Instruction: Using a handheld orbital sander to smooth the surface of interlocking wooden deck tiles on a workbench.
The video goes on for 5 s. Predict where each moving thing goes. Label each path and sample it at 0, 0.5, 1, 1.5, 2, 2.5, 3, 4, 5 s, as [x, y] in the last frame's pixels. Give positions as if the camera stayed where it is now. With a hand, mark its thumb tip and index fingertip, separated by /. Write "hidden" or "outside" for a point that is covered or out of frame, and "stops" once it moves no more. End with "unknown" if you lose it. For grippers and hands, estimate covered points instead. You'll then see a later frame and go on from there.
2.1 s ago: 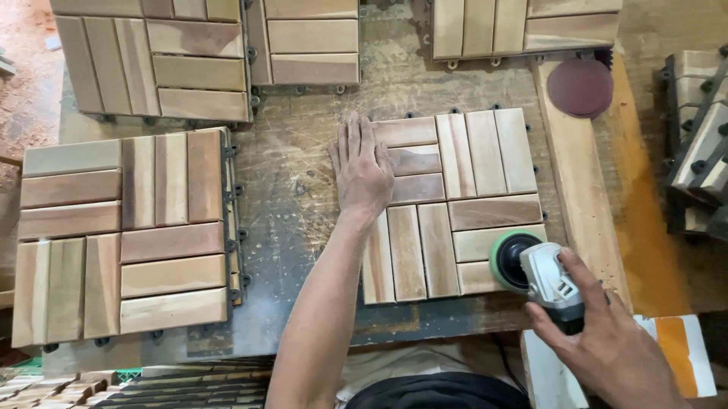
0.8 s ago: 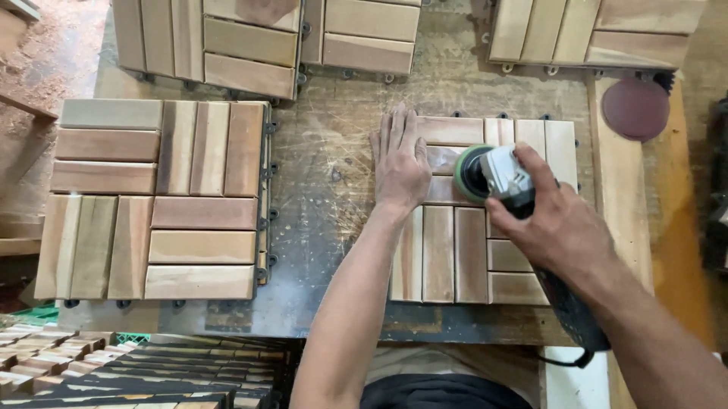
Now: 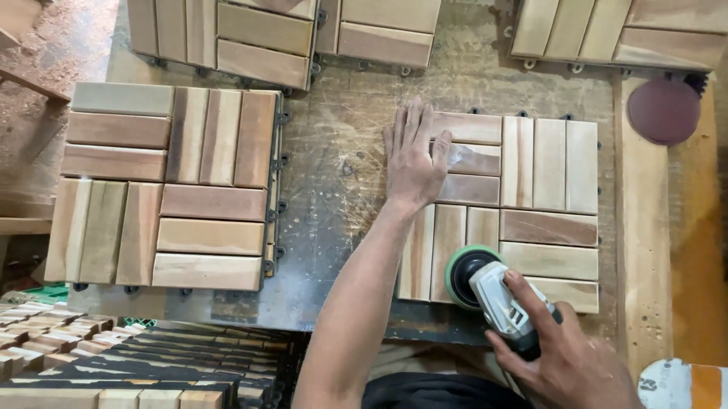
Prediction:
handheld sander with green pad: [512, 320] [539, 241] [477, 313] [477, 262] [466, 301] [488, 224] [475, 261] [482, 240] [471, 306]
left hand: [445, 133]/[428, 104] [433, 133]/[430, 103] [431, 124]/[430, 103] [370, 162]/[402, 140] outside/[240, 397] [422, 313]/[370, 266] [433, 336]/[354, 262] [361, 322]/[348, 240] [358, 309]/[345, 236]
right hand: [494, 349]/[514, 272] [502, 230]/[528, 163] [456, 337]/[468, 262] [455, 283]/[463, 206] [451, 329]/[448, 252] [452, 225]/[465, 154] [451, 278]/[449, 201] [452, 248]/[456, 175] [450, 329]/[453, 252]

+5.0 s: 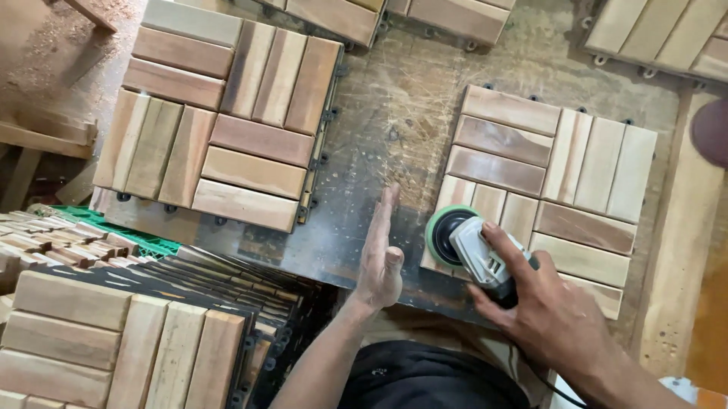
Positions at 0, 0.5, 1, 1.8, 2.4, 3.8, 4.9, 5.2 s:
handheld sander with green pad: [496, 279] [567, 275] [521, 307] [664, 245] [686, 192] [512, 151] [648, 173] [696, 203]
left hand: [394, 254]/[386, 188] [471, 266]/[449, 203] [439, 219]/[433, 178] [526, 201]/[508, 138] [537, 189]/[517, 121] [458, 119]/[440, 85] [467, 113]/[447, 84] [477, 114]/[451, 86]
right hand: [470, 299]/[488, 225] [536, 280]/[567, 212] [494, 324]/[514, 249] [637, 199]/[694, 158] [671, 139]/outside [477, 115]/[511, 69] [629, 125]/[680, 88] [678, 152]/outside

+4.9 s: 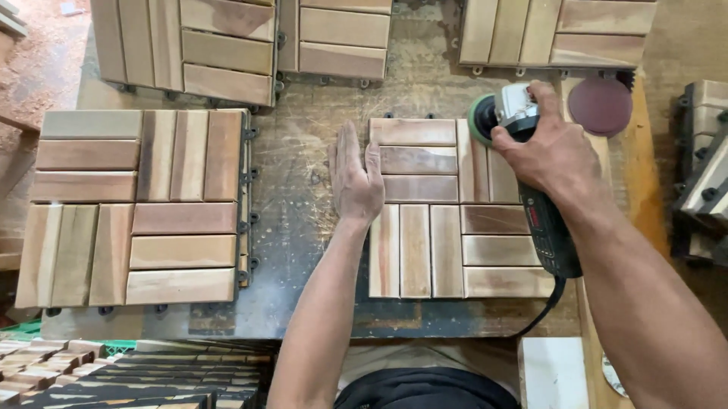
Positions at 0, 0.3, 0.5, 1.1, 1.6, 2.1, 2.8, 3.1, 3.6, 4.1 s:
handheld sander with green pad: [530, 165] [575, 182] [582, 211] [539, 242] [469, 208] [492, 224] [612, 303] [598, 296] [653, 320] [671, 323]
wooden deck tile with pale and brown slats: [460, 204] [460, 204] [460, 204] [460, 204] [460, 204] [460, 204] [460, 204] [470, 209] [463, 196] [445, 120]
left hand: [371, 147]/[349, 123] [378, 146]/[353, 125] [393, 151]/[367, 123] [391, 154]/[369, 124] [351, 145]/[345, 117] [394, 230]/[343, 195] [413, 304]/[354, 241] [430, 315]/[376, 258] [396, 246]/[379, 251] [363, 220]/[344, 206]
right hand: [500, 130]/[532, 88] [544, 143]/[585, 102] [549, 170]/[589, 127] [503, 222]/[534, 166] [432, 186]/[456, 131] [453, 200]/[484, 149] [616, 264]/[639, 217] [591, 266]/[619, 208] [647, 308]/[689, 239] [673, 320]/[710, 276]

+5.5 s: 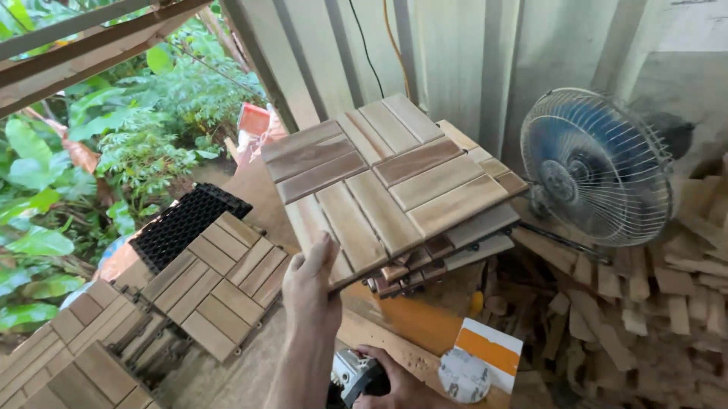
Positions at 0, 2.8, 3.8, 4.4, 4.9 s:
handheld sander with green pad: [364, 381] hidden hidden [322, 383] [323, 387]
left hand: [323, 234]/[316, 260] outside outside outside outside

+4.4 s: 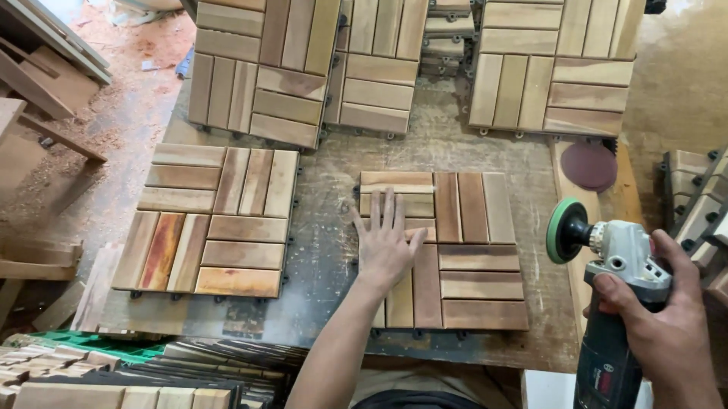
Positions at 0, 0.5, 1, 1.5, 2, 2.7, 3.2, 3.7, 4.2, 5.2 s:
handheld sander with green pad: [617, 307] [601, 303] [547, 262] [523, 225] [497, 204] [434, 212] [407, 210] [394, 209] [431, 203] [529, 233]
left hand: [426, 228]/[398, 191] [431, 164]/[419, 159] [441, 273]/[425, 227] [398, 239]/[352, 206] [397, 239]/[350, 206] [398, 240]/[352, 207] [371, 228]/[344, 206] [372, 228]/[344, 207] [379, 229]/[351, 207] [377, 229]/[352, 206]
right hand: [598, 273]/[657, 234] [583, 265]/[634, 234] [518, 226]/[545, 193] [488, 189]/[514, 157] [463, 172]/[490, 141] [396, 186]/[417, 150] [367, 191]/[383, 151] [354, 190]/[369, 150] [392, 183]/[412, 145] [494, 203]/[518, 166]

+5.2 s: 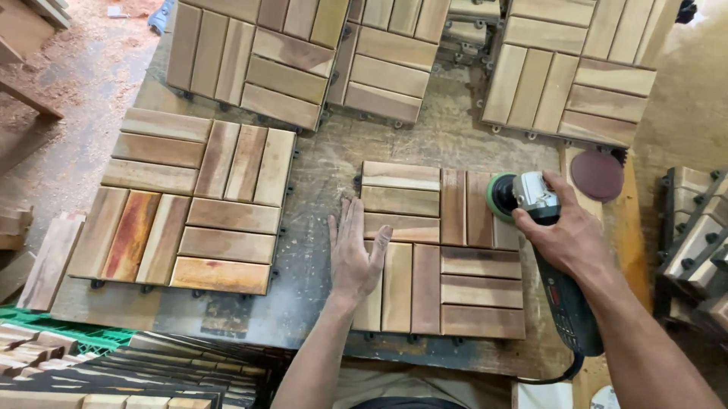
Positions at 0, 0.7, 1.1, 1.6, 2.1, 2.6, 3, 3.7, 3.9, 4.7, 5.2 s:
handheld sander with green pad: [551, 248] [502, 278] [524, 213] [538, 233] [542, 247] [508, 240] [461, 229] [494, 265] [527, 270] [568, 252] [515, 240]
wooden deck tile with multicolored slats: [440, 245] [440, 245] [440, 245] [465, 230] stops
left hand: [387, 230]/[357, 200] [395, 232]/[361, 202] [413, 217]/[379, 176] [428, 202]/[402, 164] [408, 184]/[397, 164] [396, 180]/[394, 163] [376, 181]/[373, 159] [370, 190]/[369, 165] [371, 190]/[373, 165] [381, 189]/[385, 168] [382, 188]/[386, 168]
right hand: [518, 213]/[544, 174] [466, 258]/[488, 207] [488, 186]/[513, 145] [495, 204]/[530, 172] [509, 208]/[549, 180] [471, 206]/[507, 175] [424, 197]/[458, 166] [456, 234]/[489, 198] [490, 236]/[529, 205] [546, 204]/[588, 189] [486, 196]/[525, 171]

